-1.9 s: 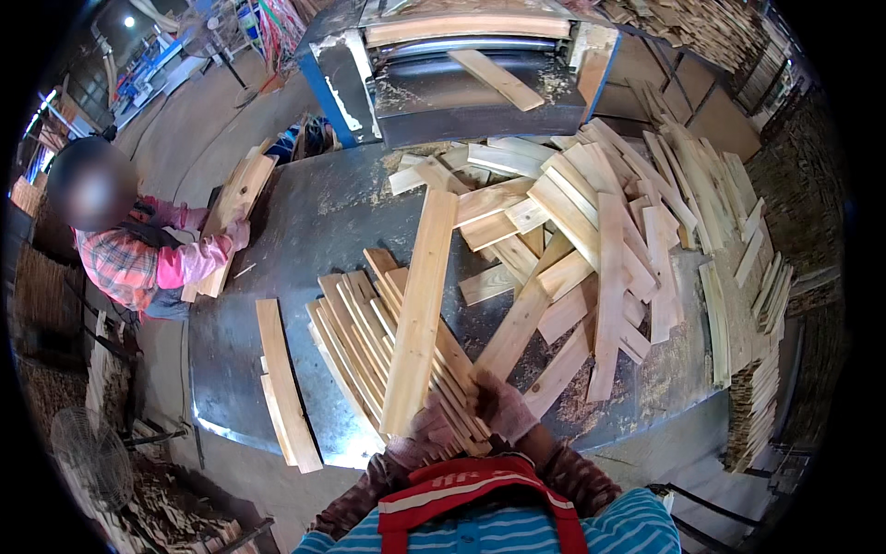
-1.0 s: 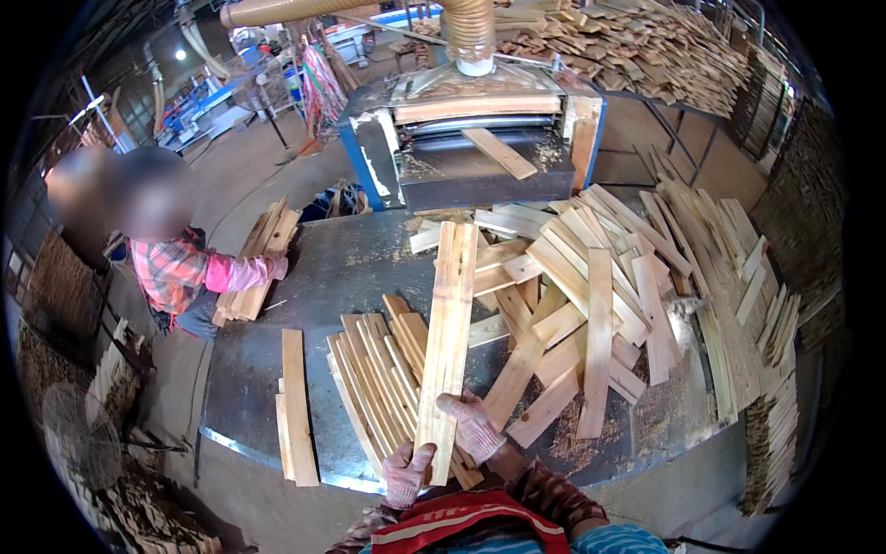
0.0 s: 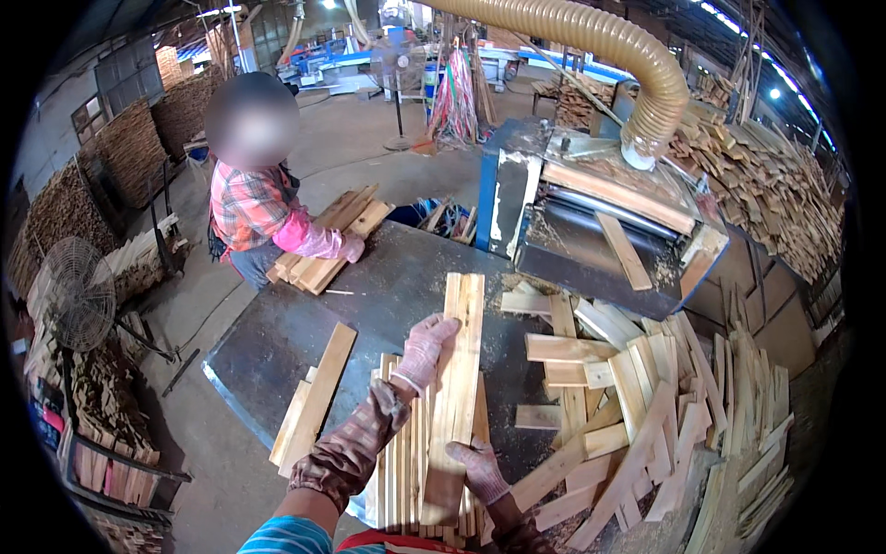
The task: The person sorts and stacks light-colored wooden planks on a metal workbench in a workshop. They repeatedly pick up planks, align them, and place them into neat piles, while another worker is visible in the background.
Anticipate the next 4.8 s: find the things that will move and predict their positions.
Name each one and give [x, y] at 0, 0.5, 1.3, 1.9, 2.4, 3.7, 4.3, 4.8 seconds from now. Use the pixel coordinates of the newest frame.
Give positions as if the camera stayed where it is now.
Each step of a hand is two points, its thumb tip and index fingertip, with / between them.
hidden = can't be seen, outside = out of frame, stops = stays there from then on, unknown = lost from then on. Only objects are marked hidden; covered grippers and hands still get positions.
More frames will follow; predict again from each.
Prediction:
pale knotty wooden plank: [455, 395] [457, 382] [361, 257] [402, 270] hidden hidden hidden hidden
tan plank with small knots: [570, 374] [570, 374] [546, 348] [458, 421] [456, 399] hidden hidden hidden
orange-tan wooden plank: hidden hidden hidden [577, 373] [574, 377] [486, 458] [458, 430] [433, 401]
yellowish wooden plank: [551, 471] [551, 471] [551, 471] [551, 471] [551, 471] [551, 471] [546, 470] [491, 460]
left hand: [455, 324]/[456, 329] [450, 420]/[453, 424] [371, 317]/[378, 314] [459, 440]/[466, 449] [443, 426]/[465, 428] [464, 476]/[470, 471] [451, 460]/[477, 452] [403, 426]/[436, 441]
right hand: [450, 447]/[444, 440] [452, 425]/[449, 420] [538, 411]/[566, 385] [454, 466]/[458, 456] [572, 375]/[562, 375] [482, 523]/[472, 515] [539, 485]/[550, 480] [456, 492]/[440, 483]

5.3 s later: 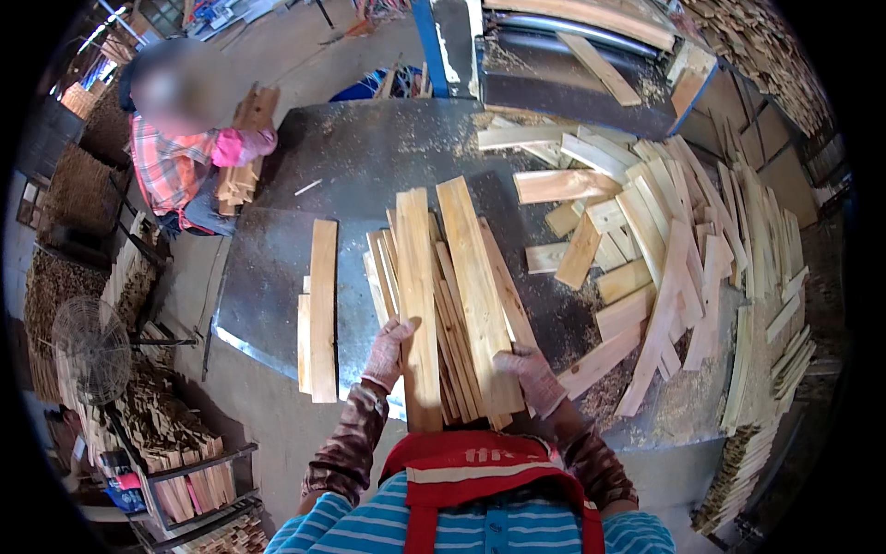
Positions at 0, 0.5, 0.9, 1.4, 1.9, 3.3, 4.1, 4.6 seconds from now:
orange-tan wooden plank: [417, 307] [349, 170] [365, 145] stops
yellowish wooden plank: [478, 298] [495, 288] [484, 283] [454, 295] [453, 323] [398, 333] [454, 284] [443, 273]
golden-brown wooden plank: [580, 249] [580, 249] [580, 249] [577, 238] [511, 324] [509, 288] [503, 301] [503, 301]
pink and cream streaked plank: [568, 184] [568, 184] [568, 184] [568, 184] [568, 184] [568, 184] [568, 184] [632, 259]
left hand: [411, 326]/[415, 318] [338, 157]/[328, 144] [485, 290]/[497, 292] [426, 286]/[471, 299] [442, 310]/[472, 317] [400, 332]/[422, 315] [442, 280]/[452, 293] [442, 283]/[432, 300]
right hand: [498, 359]/[491, 357] [511, 345]/[499, 339] [505, 332]/[504, 327] [578, 252]/[569, 250] [511, 406]/[506, 403] [519, 349]/[540, 316] [546, 247]/[533, 250] [642, 309]/[628, 316]

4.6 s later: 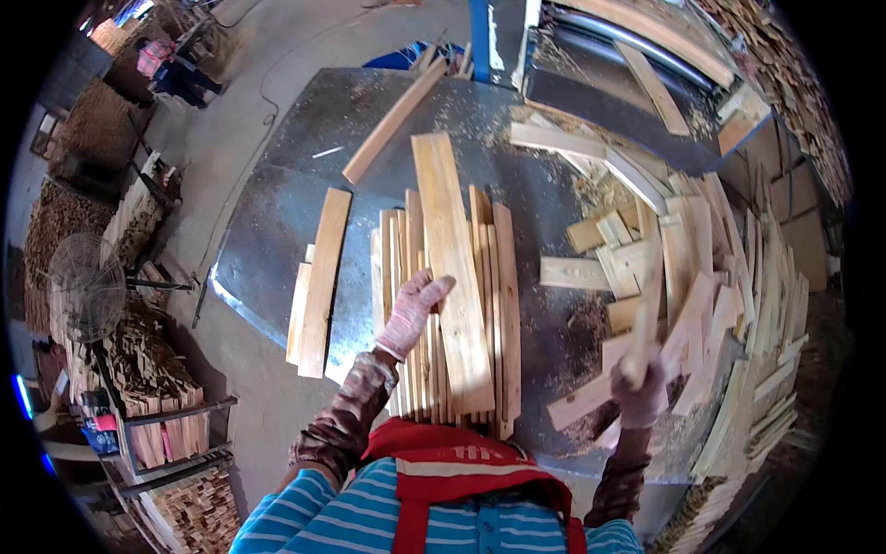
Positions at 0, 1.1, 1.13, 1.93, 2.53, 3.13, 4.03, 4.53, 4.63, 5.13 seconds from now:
yellowish wooden plank: [451, 273] [403, 302] [401, 308] [424, 283] [408, 268] [403, 282] [336, 310] hidden hidden hidden
pink and cream streaked plank: [647, 294] [608, 332] [608, 335] [472, 232] [426, 255] [458, 269] [334, 299] [315, 280] [318, 312] [318, 312]
long pinkish wooden plank: [681, 339] [681, 339] [681, 339] [681, 339] [681, 339] [681, 339] [671, 335] [645, 362] [622, 357] [550, 327]
left hand: [449, 281]/[435, 297] [388, 300]/[421, 299] [377, 300]/[422, 299] [403, 277]/[436, 271] [425, 289]/[443, 282] [405, 290]/[429, 283] [329, 312]/[325, 314] [338, 278]/[324, 262] [398, 288]/[399, 275] [520, 336]/[527, 321]
right hand: [645, 346]/[629, 350] [553, 396]/[595, 375] [551, 394]/[594, 376] [471, 347]/[505, 299] [439, 364]/[474, 310] [526, 346]/[467, 322] [620, 397]/[657, 387] [609, 387]/[611, 381] [584, 369]/[580, 365] [604, 352]/[582, 354]

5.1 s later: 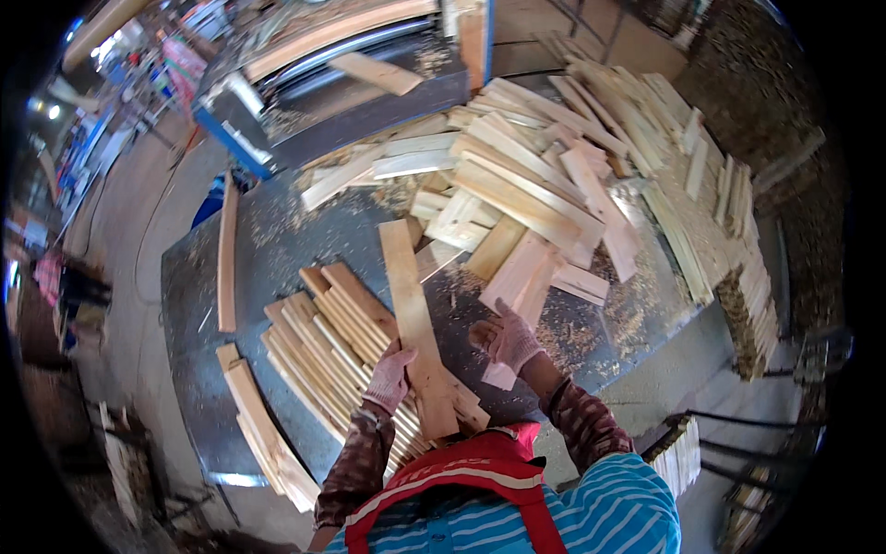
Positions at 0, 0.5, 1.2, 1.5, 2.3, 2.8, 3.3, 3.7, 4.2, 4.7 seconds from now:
long pinkish wooden plank: [415, 327] [401, 349] [400, 354] [403, 336] [383, 358] [358, 368] [363, 359] [288, 281] [399, 332] [433, 346]
pinkish plank with dark knot: [523, 319] [527, 313] [527, 328] [537, 320] [537, 320] [537, 320] [537, 320] [537, 320] [537, 320] [547, 339]
left hand: [416, 348]/[417, 331] [403, 352]/[409, 337] [408, 353]/[397, 340] [423, 357]/[413, 349] [378, 347]/[378, 325] [359, 361]/[359, 345] [354, 350]/[351, 324] [351, 332]/[360, 314] [411, 344]/[410, 353] [413, 346]/[411, 358]
right hand: [501, 299]/[488, 316] [522, 283]/[506, 287] [475, 413]/[483, 400] [439, 394]/[441, 376] [462, 361]/[446, 374] [430, 405]/[426, 403] [413, 376]/[407, 348] [348, 312]/[350, 298] [461, 324]/[476, 288] [531, 346]/[552, 340]

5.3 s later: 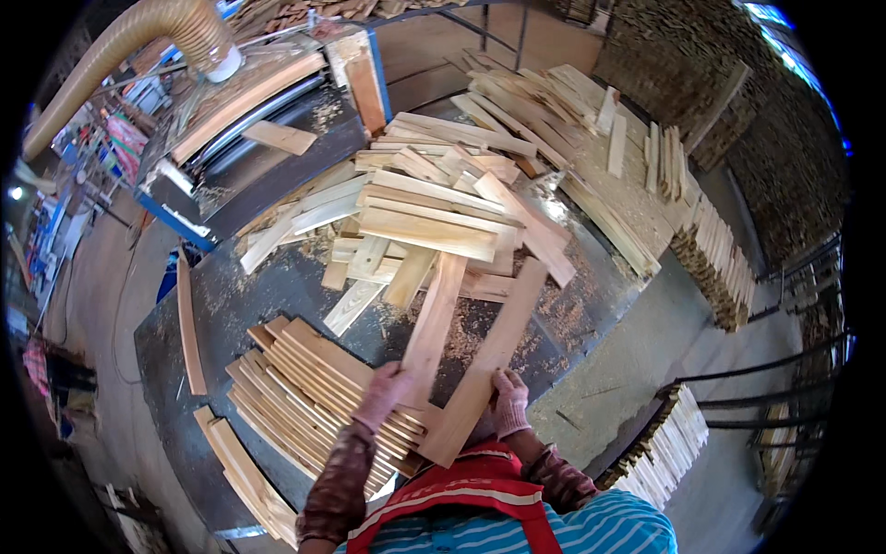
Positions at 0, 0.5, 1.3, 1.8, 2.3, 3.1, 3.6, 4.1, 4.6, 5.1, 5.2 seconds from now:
pinkish plank with dark knot: [489, 359] [434, 283] [410, 299] [337, 314] [359, 347] [374, 356] [366, 376] [366, 376] hidden hidden hidden
peach-colored wooden plank: [432, 327] [320, 391] [322, 362] [316, 379] [301, 350] [266, 469] [265, 487] stops
smooth tan wooden plank: hidden hidden hidden hidden hidden hidden [403, 282] [393, 298] [382, 318] [392, 302] [385, 310]
left hand: [410, 374]/[415, 373] [294, 471]/[300, 467] [350, 425]/[364, 423] [350, 426]/[372, 421] [347, 399]/[356, 384] [287, 491]/[279, 491] [267, 502]/[258, 503] [343, 381]/[340, 368] [391, 344]/[386, 331] [415, 324]/[410, 317] [408, 333]/[403, 326]
right hand: [497, 371]/[493, 370] [453, 313]/[450, 304] [424, 366]/[446, 323] [364, 381]/[384, 333] [360, 415]/[364, 374] [404, 367]/[401, 355] [400, 319]/[401, 287] [422, 327]/[411, 326] [445, 287]/[456, 265] [476, 265]/[479, 238] [474, 274]/[476, 252]

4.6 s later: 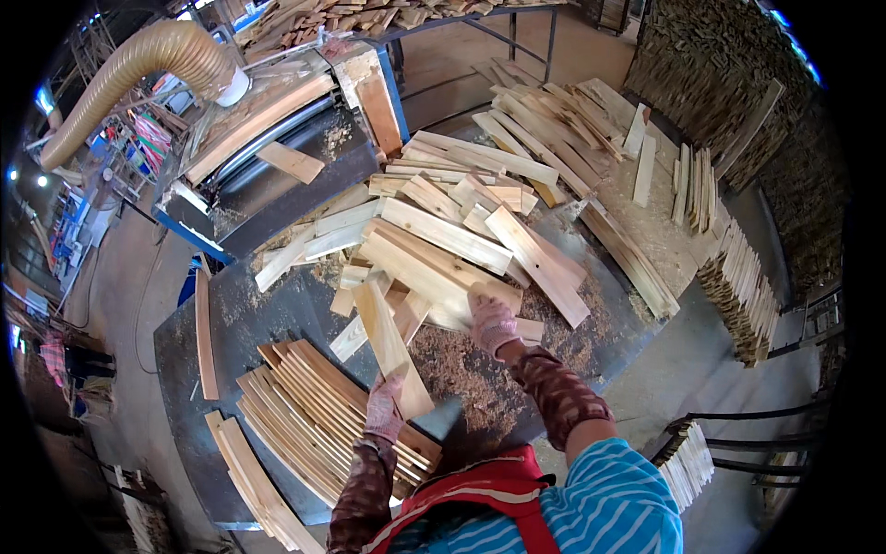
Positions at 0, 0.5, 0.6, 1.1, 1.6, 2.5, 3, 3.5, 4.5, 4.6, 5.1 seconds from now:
smooth tan wooden plank: [392, 349] [404, 334] [397, 340] [399, 340] [397, 342] [394, 343] [366, 393] [308, 452] [276, 490] stops
honey-colored wooden plank: [426, 274] [426, 274] [426, 268] [440, 279] [424, 311] [424, 311] hidden hidden hidden hidden hidden
whitish wooden plank: [447, 235] [447, 235] [447, 235] [447, 235] [447, 235] [435, 278] [416, 294] [411, 296] [362, 386] [364, 383] [340, 373]
left hand: [397, 376]/[396, 361] [423, 359]/[421, 350] [416, 366]/[413, 358] [418, 368]/[415, 361] [420, 373]/[413, 366] [419, 378]/[409, 367] [396, 420]/[386, 411] [341, 477]/[332, 469] [312, 476]/[294, 476] [315, 469]/[301, 473] [318, 444]/[321, 444]
right hand: [458, 323]/[472, 300] [492, 304]/[498, 276] [490, 311]/[496, 287] [493, 320]/[482, 326] [480, 339]/[483, 320] [502, 315]/[479, 319] [452, 353]/[457, 316] [454, 347]/[445, 324] [424, 411]/[418, 401] [421, 405]/[419, 392] [384, 407]/[390, 377]

